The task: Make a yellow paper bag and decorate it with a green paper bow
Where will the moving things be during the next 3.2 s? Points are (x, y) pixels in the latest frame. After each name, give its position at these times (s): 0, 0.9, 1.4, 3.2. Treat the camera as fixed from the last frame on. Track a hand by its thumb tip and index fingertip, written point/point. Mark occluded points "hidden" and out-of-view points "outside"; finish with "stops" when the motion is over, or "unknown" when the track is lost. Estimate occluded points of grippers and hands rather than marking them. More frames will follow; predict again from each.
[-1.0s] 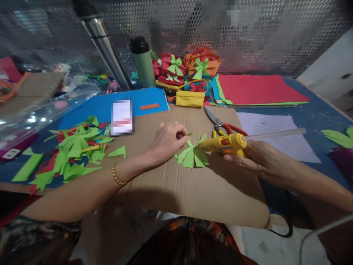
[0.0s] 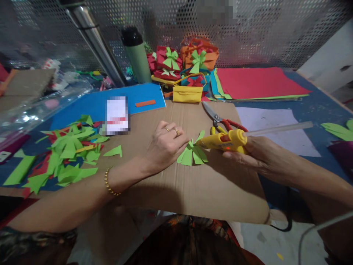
right hand: (219, 152)/(219, 153) (219, 151)/(232, 160) (220, 151)/(221, 153) (224, 147)/(229, 154)

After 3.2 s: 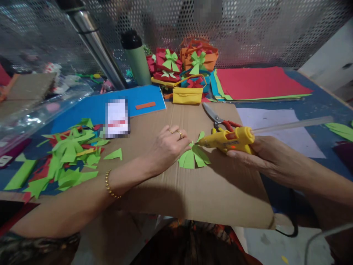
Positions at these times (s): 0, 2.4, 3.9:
yellow hot glue gun: (231, 139) (227, 142) (274, 106)
left hand: (191, 145)/(188, 143) (180, 147)/(185, 152) (199, 140)/(193, 139)
right hand: (225, 150)/(231, 156) (220, 155)/(228, 158) (257, 119)/(259, 136)

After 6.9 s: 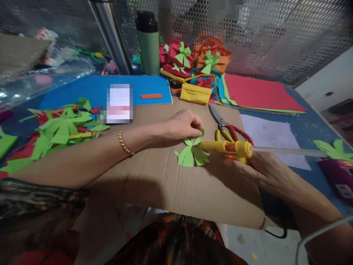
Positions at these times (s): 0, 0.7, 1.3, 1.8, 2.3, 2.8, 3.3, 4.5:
yellow hot glue gun: (229, 149) (263, 133) (252, 139) (242, 145) (233, 146) (230, 146) hidden (229, 147)
left hand: (196, 136)/(200, 141) (196, 135)/(203, 140) (192, 135)/(200, 141) (191, 136)/(200, 144) (189, 135)/(200, 145) (190, 135)/(200, 145) (189, 128)/(202, 134) (179, 141)/(187, 147)
right hand: (221, 156)/(228, 165) (252, 143)/(267, 163) (248, 152)/(248, 160) (235, 158)/(238, 165) (225, 157)/(232, 165) (221, 157)/(232, 164) unknown

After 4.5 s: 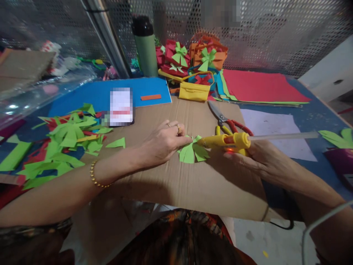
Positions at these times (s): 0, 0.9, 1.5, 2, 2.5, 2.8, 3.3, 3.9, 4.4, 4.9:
left hand: (179, 139)/(188, 144) (179, 140)/(185, 146) (178, 140)/(184, 146) (180, 140)/(184, 146) (179, 140)/(184, 146) (179, 140)/(183, 147) (179, 140)/(183, 146) (178, 139)/(183, 146) (180, 140)/(182, 146) (177, 140)/(180, 145)
right hand: (222, 151)/(241, 161) (220, 152)/(234, 160) (221, 153)/(237, 162) (222, 153)/(240, 162) (223, 153)/(238, 162) (217, 151)/(235, 160) (217, 152)/(231, 161) (218, 153)/(229, 161) (224, 153)/(232, 161) (222, 155)/(234, 163)

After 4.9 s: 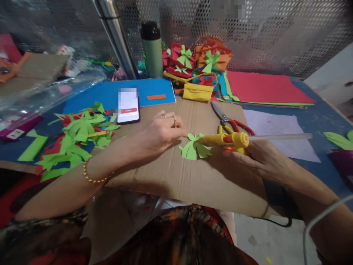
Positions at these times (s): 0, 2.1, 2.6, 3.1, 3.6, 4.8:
left hand: (180, 137)/(183, 142) (183, 137)/(190, 140) (188, 147)/(189, 151) (188, 139)/(187, 144) stops

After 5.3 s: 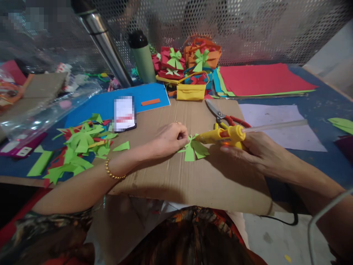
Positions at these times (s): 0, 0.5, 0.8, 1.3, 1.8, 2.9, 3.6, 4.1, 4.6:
yellow hot glue gun: (224, 135) (222, 136) (222, 137) (221, 137) (223, 137) (224, 137) (224, 137) (236, 128) (243, 123)
left hand: (185, 140)/(183, 146) (185, 140)/(183, 145) (185, 140)/(183, 145) (185, 140)/(183, 145) (185, 140)/(183, 145) (185, 140)/(182, 145) (173, 125)/(177, 129) (184, 143)/(183, 143) (181, 131)/(183, 135)
right hand: (217, 145)/(233, 155) (215, 145)/(234, 156) (216, 146)/(236, 157) (217, 145)/(227, 155) (218, 145)/(234, 157) (220, 146)/(234, 156) (218, 148)/(233, 158) (228, 136)/(244, 148) (239, 134)/(248, 145)

